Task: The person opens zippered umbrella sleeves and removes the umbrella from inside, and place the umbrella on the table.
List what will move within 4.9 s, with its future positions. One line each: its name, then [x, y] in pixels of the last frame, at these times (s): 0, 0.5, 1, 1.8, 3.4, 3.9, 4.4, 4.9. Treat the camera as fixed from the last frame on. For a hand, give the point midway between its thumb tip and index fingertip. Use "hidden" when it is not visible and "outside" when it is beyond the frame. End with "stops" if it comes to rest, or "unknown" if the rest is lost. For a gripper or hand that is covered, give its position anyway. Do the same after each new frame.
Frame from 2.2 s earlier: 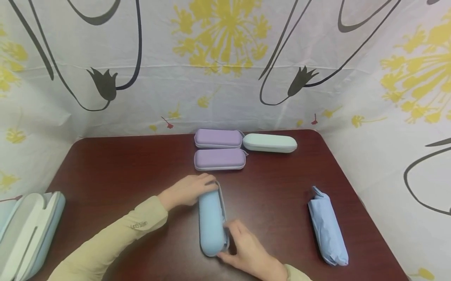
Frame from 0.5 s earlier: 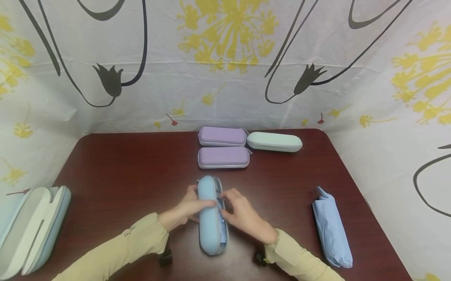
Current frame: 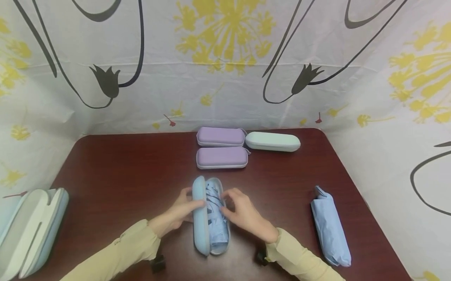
light blue zippered case: [210, 215] [210, 215] [210, 216] [210, 214] hidden [93, 210] [90, 209] [88, 211]
blue and black folded umbrella: [217, 215] [220, 215] [221, 215] [226, 208] [307, 230] [318, 228] stops
right hand: [225, 202] [218, 199] [215, 198] [225, 188] [309, 209] [317, 207] [317, 207] [302, 188]

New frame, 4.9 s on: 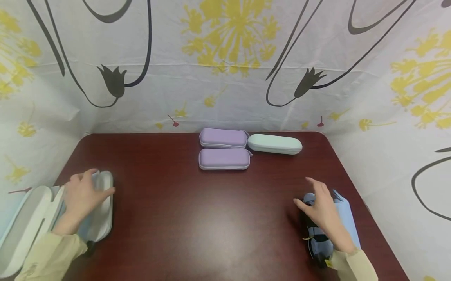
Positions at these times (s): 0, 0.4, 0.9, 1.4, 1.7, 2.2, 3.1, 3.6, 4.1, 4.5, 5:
purple zippered case: [224, 158] [224, 158] [224, 158] [224, 159] [224, 160] [217, 168] [211, 192] [210, 198] stops
left hand: [109, 179] [169, 165] [201, 152] [208, 154] [208, 157] [201, 165] [193, 190] [192, 196] [195, 199] stops
right hand: [304, 190] [268, 176] [251, 162] [248, 157] [248, 158] [242, 167] [239, 192] [242, 190] [237, 186] stops

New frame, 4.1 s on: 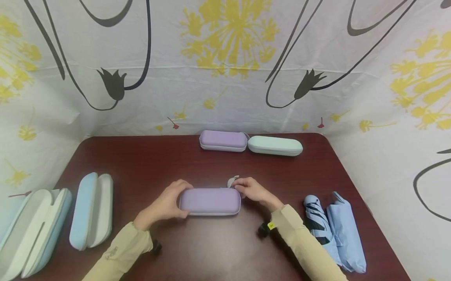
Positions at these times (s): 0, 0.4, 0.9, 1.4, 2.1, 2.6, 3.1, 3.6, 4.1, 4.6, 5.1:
left hand: [195, 201] [194, 202] [195, 202] [195, 201] [195, 201] [195, 202] [198, 203] [203, 206] [208, 206] [208, 197] [219, 182]
right hand: [237, 188] [236, 190] [237, 191] [239, 187] [247, 195] [244, 201] [237, 200] [232, 200] [226, 207] [230, 207] [231, 208]

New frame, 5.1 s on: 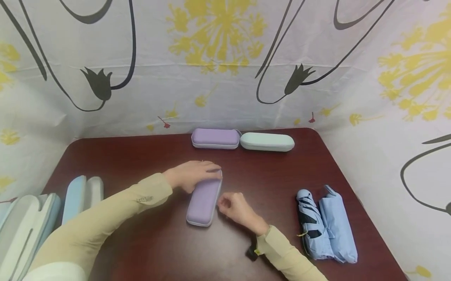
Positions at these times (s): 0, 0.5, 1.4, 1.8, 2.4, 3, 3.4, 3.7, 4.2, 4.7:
left hand: [211, 181] [207, 180] [198, 185] [196, 188] [195, 191] [194, 194] stops
right hand: [224, 206] [226, 204] [235, 207] [240, 208] [243, 208] [242, 210] [238, 209] [233, 210] [224, 210] [211, 212]

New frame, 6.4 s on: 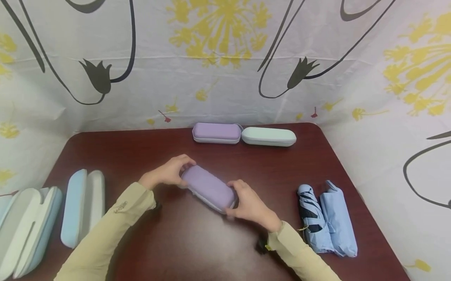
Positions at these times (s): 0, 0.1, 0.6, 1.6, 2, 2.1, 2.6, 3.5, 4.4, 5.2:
purple zippered case: [208, 188] [208, 190] [206, 192] [207, 191] [204, 190] [203, 190] [198, 189] [193, 188] [190, 189] [149, 184]
purple folded umbrella: hidden hidden hidden hidden hidden hidden [206, 193] [206, 193] [209, 188] [262, 202]
left hand: [196, 175] [197, 172] [206, 167] [213, 185] [206, 183] [204, 182] [194, 183] [190, 188] [188, 189] [141, 179]
right hand: [230, 197] [228, 201] [219, 213] [225, 188] [223, 189] [223, 189] [220, 180] [206, 176] [214, 170] [265, 182]

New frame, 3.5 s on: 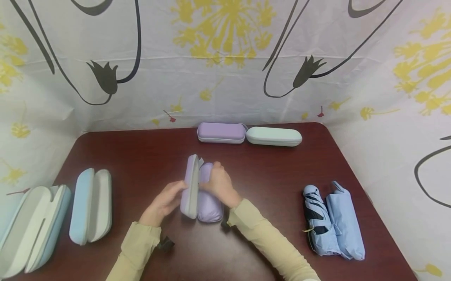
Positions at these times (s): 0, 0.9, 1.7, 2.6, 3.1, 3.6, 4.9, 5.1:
purple zippered case: [197, 188] [194, 188] [154, 183] [135, 182] stops
purple folded umbrella: [210, 193] [213, 188] [267, 202] [295, 211] [295, 211] [294, 211] [296, 205] [296, 205]
left hand: [194, 188] [193, 188] [146, 178] [133, 177] [131, 179] [135, 170] [199, 133] [202, 132]
right hand: [210, 176] [218, 170] [270, 182] [298, 191] [298, 191] [295, 190] [248, 142] [246, 139]

